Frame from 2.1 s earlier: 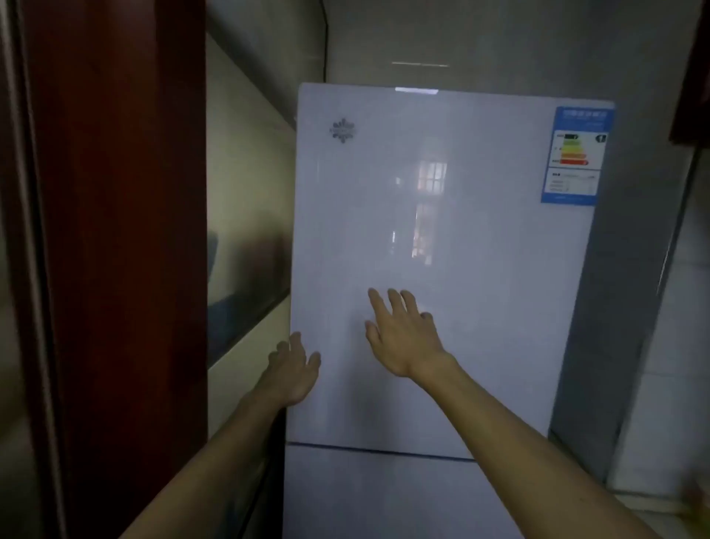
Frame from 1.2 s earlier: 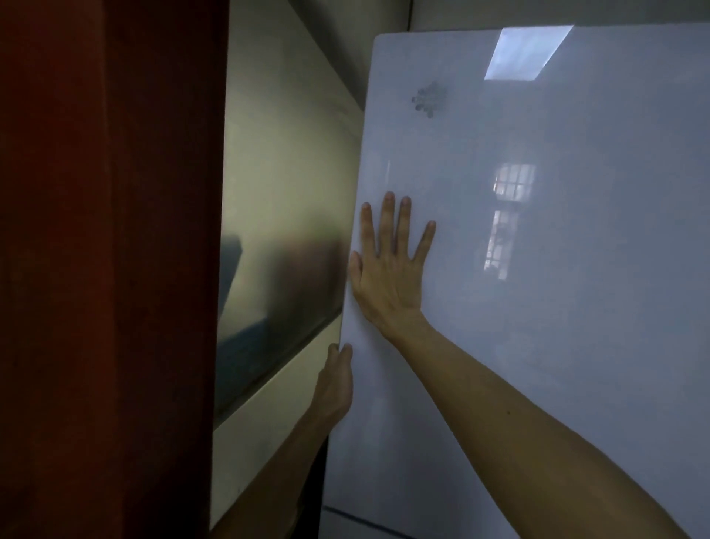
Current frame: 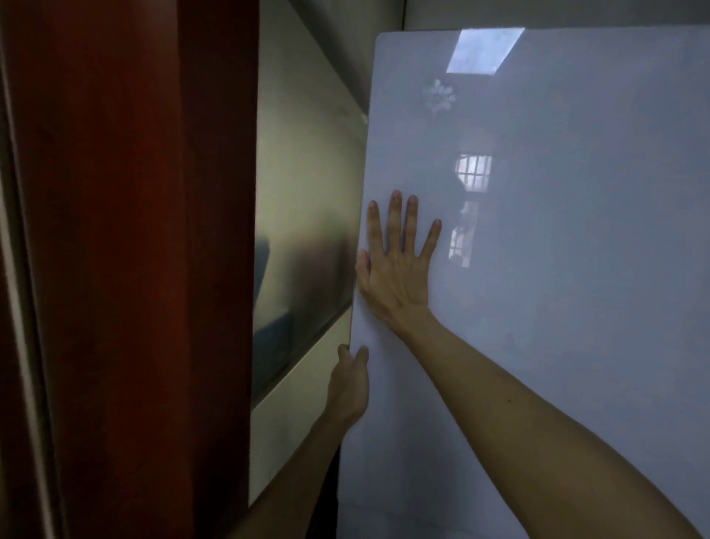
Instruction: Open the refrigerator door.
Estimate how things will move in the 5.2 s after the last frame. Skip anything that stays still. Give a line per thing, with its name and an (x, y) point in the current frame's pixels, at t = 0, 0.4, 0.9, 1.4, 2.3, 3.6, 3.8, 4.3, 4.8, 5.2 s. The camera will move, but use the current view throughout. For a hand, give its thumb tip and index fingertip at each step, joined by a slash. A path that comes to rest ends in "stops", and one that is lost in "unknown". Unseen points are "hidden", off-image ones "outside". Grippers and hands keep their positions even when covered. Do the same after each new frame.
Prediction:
white upper refrigerator door: (544, 295) (561, 302) (622, 347) outside outside outside outside outside outside outside
left hand: (364, 344)/(364, 348) (361, 371)/(355, 372) (384, 443)/(349, 422) outside unknown
right hand: (365, 248)/(381, 204) (361, 253)/(381, 202) (384, 273)/(415, 198) outside unknown

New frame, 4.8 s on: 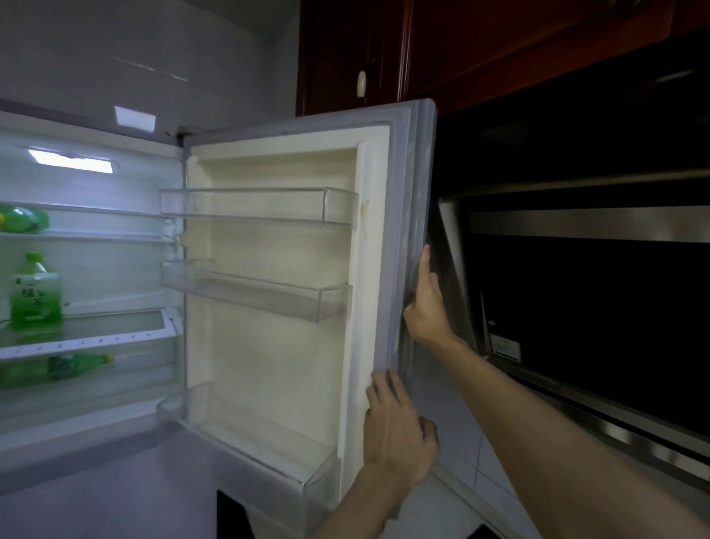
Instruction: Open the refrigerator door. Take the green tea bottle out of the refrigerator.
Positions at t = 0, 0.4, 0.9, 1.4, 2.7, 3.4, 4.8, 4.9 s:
white upper refrigerator door: (294, 306) (298, 306) (309, 302) stops
left hand: (425, 413)/(392, 360) (417, 413)/(391, 370) (288, 392)/(265, 364) outside outside outside (32, 308)/(6, 301) (33, 307)/(5, 295)
right hand: (405, 301)/(429, 243) (412, 289)/(429, 244) (326, 255)/(341, 202) (45, 405)/(58, 352) outside/(30, 403) (55, 371)/(74, 351) (24, 282)/(53, 258) (18, 285)/(42, 259)

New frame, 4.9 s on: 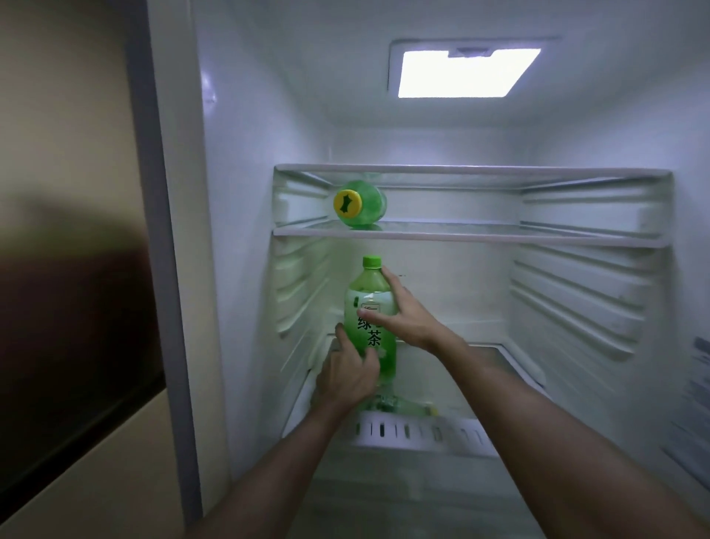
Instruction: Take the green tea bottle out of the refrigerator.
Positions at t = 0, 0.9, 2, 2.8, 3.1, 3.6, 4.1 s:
large green tea bottle: (371, 323) (382, 339) outside hidden hidden hidden hidden
green bottle cap: (372, 262) (393, 254) (517, 365) hidden hidden hidden hidden
left hand: (369, 347)/(338, 320) (336, 341)/(369, 362) outside unknown
right hand: (357, 312)/(378, 267) (371, 322)/(394, 273) outside/(501, 379) unknown

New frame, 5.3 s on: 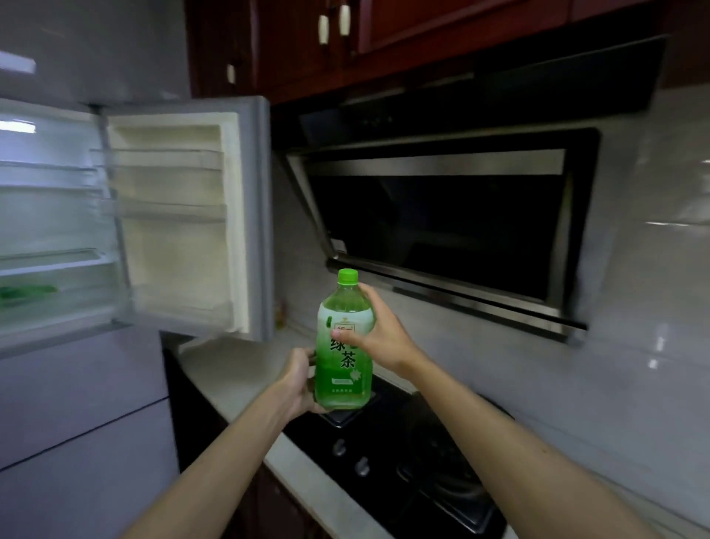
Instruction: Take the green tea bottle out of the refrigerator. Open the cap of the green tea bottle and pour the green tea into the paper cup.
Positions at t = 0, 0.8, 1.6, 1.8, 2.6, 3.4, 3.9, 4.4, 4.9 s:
large green tea bottle: (344, 348) (664, 530) outside outside outside outside outside stops
green bottle cap: (348, 277) (677, 430) outside outside outside outside outside outside outside
left hand: (317, 358)/(336, 364) (603, 520)/(628, 534) outside outside outside outside outside stops
right hand: (334, 339)/(347, 291) (657, 512)/(678, 448) outside outside outside outside outside outside outside

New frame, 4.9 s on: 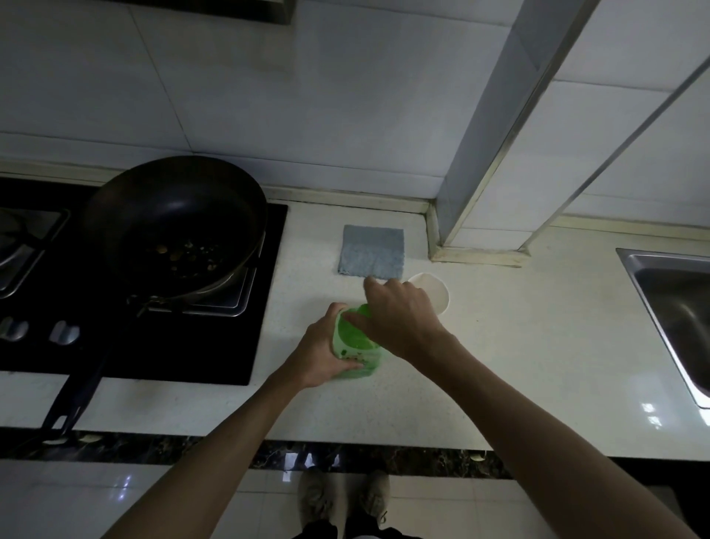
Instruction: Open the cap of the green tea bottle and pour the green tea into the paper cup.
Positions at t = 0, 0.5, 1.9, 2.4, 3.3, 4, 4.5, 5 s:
large green tea bottle: (355, 345) (356, 344) (361, 342) (360, 342) (363, 345) (359, 339) (357, 293) (361, 284)
green bottle cap: (365, 310) (367, 311) (424, 383) (415, 371) hidden (415, 373) stops
left hand: (368, 365)/(355, 312) (368, 366)/(355, 312) (366, 366)/(355, 315) (363, 368)/(355, 317) (370, 366)/(357, 313) (358, 355)/(354, 336) (345, 328)/(337, 279) (338, 308)/(333, 263)
right hand: (344, 307)/(367, 290) (344, 311)/(360, 285) (418, 391)/(424, 381) (411, 381)/(415, 369) (358, 359)/(386, 312) (362, 356)/(383, 309) (357, 320)/(389, 281) (355, 292)/(376, 275)

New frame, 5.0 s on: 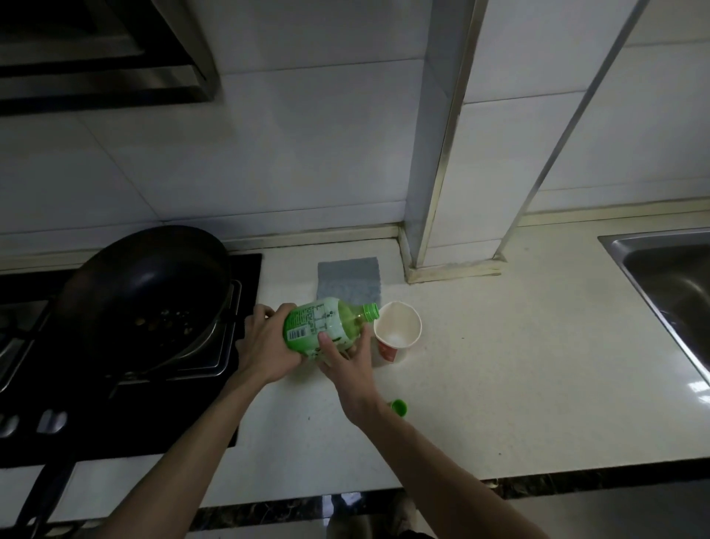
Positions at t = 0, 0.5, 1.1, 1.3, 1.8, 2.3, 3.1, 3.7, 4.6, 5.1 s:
large green tea bottle: (325, 327) (329, 325) (331, 329) (330, 327) (329, 324) (329, 322) (326, 321) (321, 321) (288, 341) (293, 355)
left hand: (306, 355)/(296, 309) (311, 352)/(299, 307) (309, 353)/(302, 303) (306, 352)/(299, 301) (304, 349)/(298, 297) (305, 345)/(301, 293) (298, 343)/(298, 292) (292, 342)/(293, 290) (293, 377)/(274, 334) (299, 372)/(292, 347)
right hand: (316, 338)/(340, 315) (325, 336)/(345, 313) (330, 340)/(347, 316) (328, 339)/(346, 315) (325, 335)/(345, 312) (328, 334)/(346, 311) (324, 333)/(339, 315) (318, 333)/(333, 314) (258, 357)/(306, 312) (290, 375)/(310, 321)

